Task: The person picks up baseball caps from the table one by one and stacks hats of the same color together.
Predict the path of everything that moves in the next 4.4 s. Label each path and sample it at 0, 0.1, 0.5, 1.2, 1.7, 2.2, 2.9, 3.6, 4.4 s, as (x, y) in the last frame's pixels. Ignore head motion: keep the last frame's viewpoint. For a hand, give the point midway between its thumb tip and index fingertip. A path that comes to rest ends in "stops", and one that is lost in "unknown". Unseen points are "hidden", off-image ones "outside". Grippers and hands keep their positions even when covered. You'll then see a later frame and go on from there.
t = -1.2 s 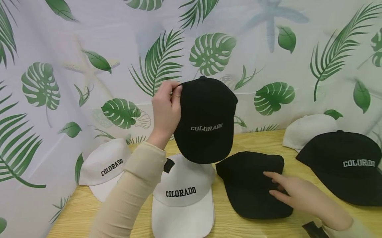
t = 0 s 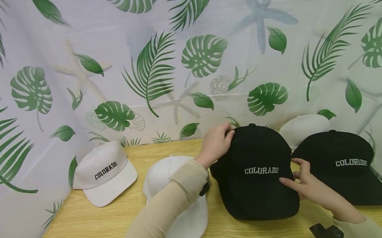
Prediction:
black Colorado baseball cap: (258, 171) (257, 173) (256, 182) (254, 186) (250, 187) (249, 186) (250, 180) (255, 162) (249, 178)
left hand: (236, 132) (235, 135) (231, 144) (229, 148) (237, 144) (239, 146) (236, 141) (236, 136) (234, 141)
right hand: (285, 163) (285, 165) (284, 172) (279, 174) (272, 178) (270, 201) (270, 197) (289, 178) (270, 195)

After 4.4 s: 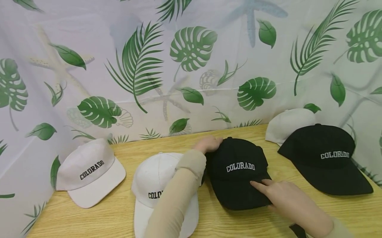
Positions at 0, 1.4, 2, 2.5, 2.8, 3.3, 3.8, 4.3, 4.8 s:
black Colorado baseball cap: (239, 173) (246, 183) (244, 184) (243, 186) stops
left hand: (225, 136) (239, 140) (240, 141) (236, 141) (218, 151) (220, 149) (219, 148) (218, 149) (213, 161)
right hand: (259, 190) (269, 179) (267, 184) (270, 178) (267, 156) (260, 153) (262, 154) (260, 153) (257, 151)

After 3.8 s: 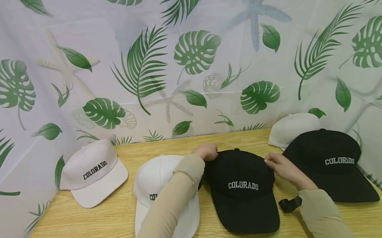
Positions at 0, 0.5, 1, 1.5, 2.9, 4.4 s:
black Colorado baseball cap: (242, 189) (242, 188) (242, 189) (239, 186) (239, 186) (234, 174)
white Colorado baseball cap: (160, 192) (160, 192) (160, 192) (160, 192) (162, 193) (159, 184)
left hand: (221, 150) (220, 152) (215, 164) (150, 184) (151, 206) (161, 205)
right hand: (265, 158) (263, 157) (260, 155) (225, 186) (193, 192) (241, 198)

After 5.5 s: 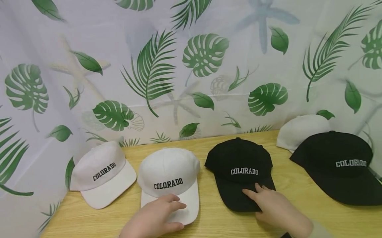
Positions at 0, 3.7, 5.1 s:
black Colorado baseball cap: (340, 166) (337, 151) (240, 149)
right hand: (250, 197) (357, 155) (262, 160)

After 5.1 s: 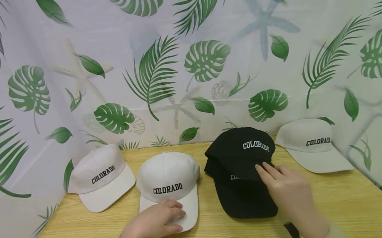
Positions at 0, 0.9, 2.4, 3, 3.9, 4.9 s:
black Colorado baseball cap: (241, 154) (239, 164) (244, 178) (246, 179) stops
left hand: (192, 215) (192, 214) (222, 172) (234, 145) (227, 144) (248, 159)
right hand: (262, 165) (253, 181) (251, 201) (257, 203) stops

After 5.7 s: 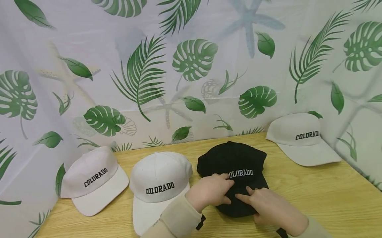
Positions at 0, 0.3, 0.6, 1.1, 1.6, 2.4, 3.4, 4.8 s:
left hand: (235, 187) (235, 208) (238, 212) (238, 212) (238, 210) stops
right hand: (247, 199) (248, 200) (247, 201) (246, 202) (247, 202) (248, 202) (252, 195) (312, 157)

